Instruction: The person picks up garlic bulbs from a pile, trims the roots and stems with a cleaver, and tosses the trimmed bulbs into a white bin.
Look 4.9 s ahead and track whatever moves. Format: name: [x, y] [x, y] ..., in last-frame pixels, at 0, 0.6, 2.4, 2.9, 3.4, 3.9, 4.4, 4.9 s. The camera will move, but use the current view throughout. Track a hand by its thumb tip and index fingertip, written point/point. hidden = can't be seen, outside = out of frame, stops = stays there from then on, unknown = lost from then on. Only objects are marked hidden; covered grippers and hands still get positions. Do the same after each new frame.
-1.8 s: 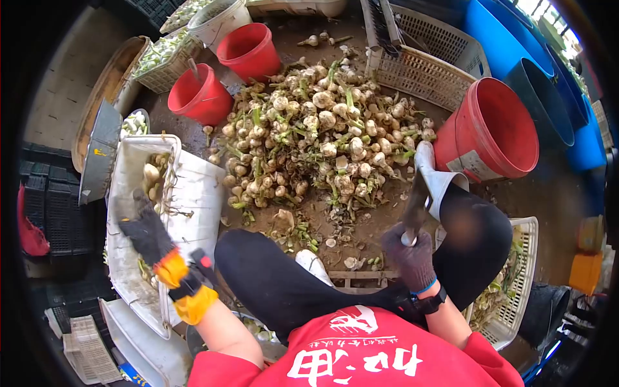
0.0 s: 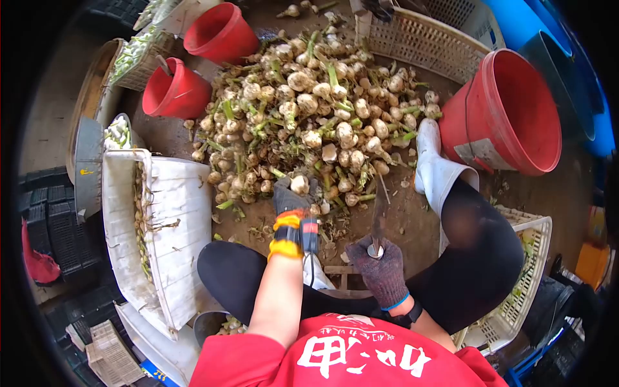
metal cleaver: [379, 215] [289, 309] [285, 335] [318, 246] [369, 215] [365, 215] [286, 331] [333, 283]
garlic bulb: [300, 184] [292, 271] [266, 323] [256, 310] hidden hidden hidden hidden
garlic bulb: hidden hidden hidden hidden hidden [298, 186] [288, 294] [275, 319]
left hand: [289, 176]/[297, 172] [282, 300]/[276, 289] [271, 339]/[247, 307] [270, 305]/[230, 291] [297, 185]/[287, 178] [313, 194]/[303, 180] [277, 310]/[287, 286] [289, 323]/[267, 309]
right hand: [348, 250]/[355, 254] [311, 315]/[318, 302] [317, 326]/[325, 319] [340, 277]/[346, 274] [349, 248]/[355, 255] [345, 249]/[352, 257] [320, 332]/[334, 319] [347, 301]/[347, 286]

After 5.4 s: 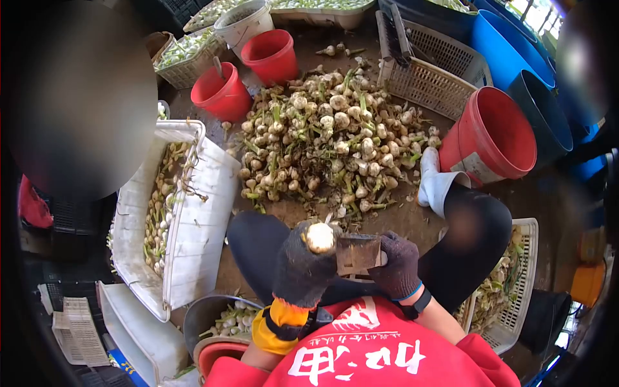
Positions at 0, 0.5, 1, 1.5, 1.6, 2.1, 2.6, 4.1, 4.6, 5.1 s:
metal cleaver: [358, 253] [343, 227] [404, 186] [392, 192] [388, 193] [327, 260] [316, 273] [397, 200] [387, 201] [331, 258]
garlic bulb: [320, 238] [305, 252] hidden hidden hidden hidden hidden hidden hidden hidden
garlic bulb: hidden hidden hidden [329, 204] [337, 178] [342, 216] [340, 231] hidden hidden hidden
garlic bulb: hidden hidden hidden hidden hidden hidden hidden hidden [340, 196] [339, 215]
left hand: [336, 241]/[325, 230] [276, 212]/[292, 259] [248, 174]/[243, 168] [335, 208]/[329, 205] [348, 185]/[341, 177] [348, 234]/[345, 208] [339, 246]/[332, 218] [331, 199]/[322, 188] [343, 202]/[338, 201] [354, 230]/[342, 195]
right hand: [367, 251]/[368, 241] [349, 255]/[353, 250] [378, 216]/[382, 225] [373, 218]/[377, 224] [370, 220]/[375, 224] [359, 258]/[368, 243] [355, 273]/[366, 256] [378, 226]/[378, 228] [370, 222]/[371, 219] [361, 253]/[370, 241]

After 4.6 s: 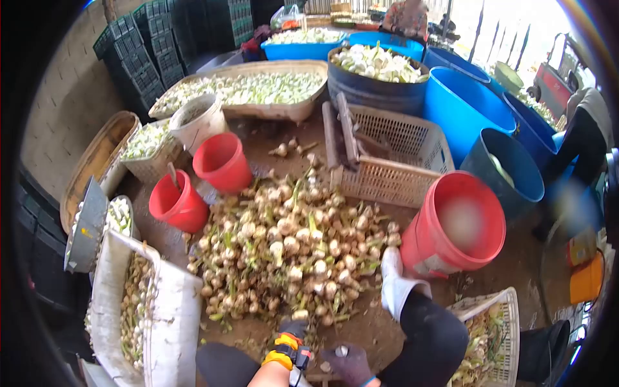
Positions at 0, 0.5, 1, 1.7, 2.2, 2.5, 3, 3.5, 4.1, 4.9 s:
metal cleaver: [339, 334] outside [323, 359] [321, 366] [330, 367] [374, 319] [374, 320] [316, 350] outside outside
garlic bulb: [300, 315] [278, 384] outside outside outside [141, 281] hidden hidden hidden hidden
garlic bulb: hidden hidden hidden hidden hidden hidden hidden [283, 360] [280, 371] [263, 385]
left hand: [303, 321]/[300, 319] outside/[278, 371] outside outside outside [167, 311]/[162, 304] [339, 339]/[333, 328] [300, 369]/[291, 344] outside/[274, 374] outside/[254, 383]
right hand: [324, 355]/[325, 352] outside [328, 383]/[333, 375] outside/[323, 383] outside/[331, 386] [344, 347]/[344, 353] [341, 343]/[342, 347] [313, 366]/[322, 365] outside outside

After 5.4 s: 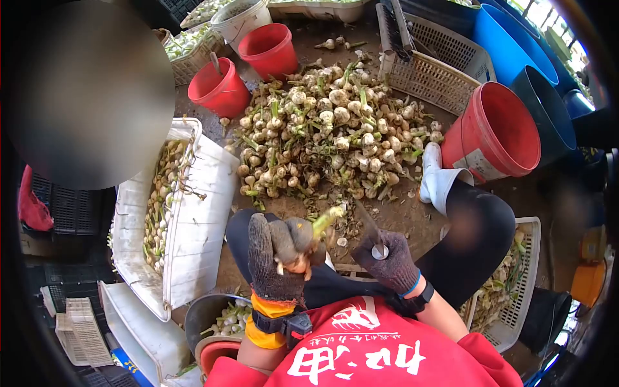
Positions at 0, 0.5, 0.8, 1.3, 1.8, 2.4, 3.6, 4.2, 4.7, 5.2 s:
metal cleaver: [369, 225] [400, 204] [409, 185] [400, 187] [331, 257] [377, 225] [394, 191] [395, 193] [326, 255] [345, 232]
garlic bulb: [298, 255] [177, 191] hidden hidden hidden hidden hidden hidden hidden hidden
garlic bulb: hidden hidden hidden [354, 197] [329, 222] [315, 247] hidden hidden hidden hidden
garlic bulb: hidden hidden hidden hidden hidden hidden hidden [344, 144] [334, 210] [313, 255]
left hand: [259, 230]/[291, 253] [184, 192]/[173, 186] [326, 178]/[321, 164] [351, 197]/[355, 189] [305, 238]/[309, 220] [339, 254]/[323, 233] [285, 155]/[283, 142] [345, 152]/[346, 139] [345, 228]/[331, 184] [331, 268]/[322, 239]
right hand: [353, 258]/[358, 252] [378, 232]/[382, 237] [384, 209]/[385, 216] [378, 211]/[382, 217] [362, 256]/[367, 241] [375, 244]/[381, 236] [374, 219]/[377, 227] [375, 216]/[379, 224] [360, 252]/[371, 240] [365, 260]/[369, 248]

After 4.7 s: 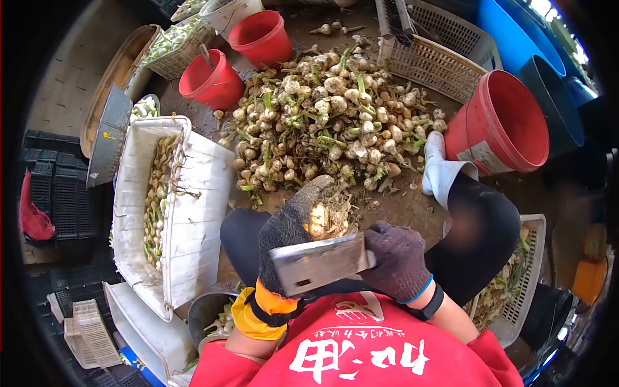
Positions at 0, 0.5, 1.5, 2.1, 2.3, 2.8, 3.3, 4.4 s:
metal cleaver: [319, 263] [340, 235] [391, 204] [397, 193] [391, 196] [315, 278] [373, 212] [322, 283]
garlic bulb: [325, 220] [303, 267] [125, 176] hidden hidden hidden hidden hidden
garlic bulb: hidden hidden hidden [364, 124] [355, 142] [325, 236] [310, 291] [286, 268]
left hand: [337, 240]/[321, 190] [323, 280]/[312, 251] [121, 197]/[108, 194] [373, 131]/[361, 120] [372, 155]/[359, 130] [339, 253]/[327, 211] [319, 284]/[298, 256] [249, 237]/[280, 263]
right hand: [356, 259]/[367, 247] [362, 265]/[366, 253] [373, 241]/[381, 245] [373, 211]/[378, 218] [366, 222]/[370, 225] [349, 280]/[365, 256] [375, 245]/[383, 237] [336, 281]/[338, 261]

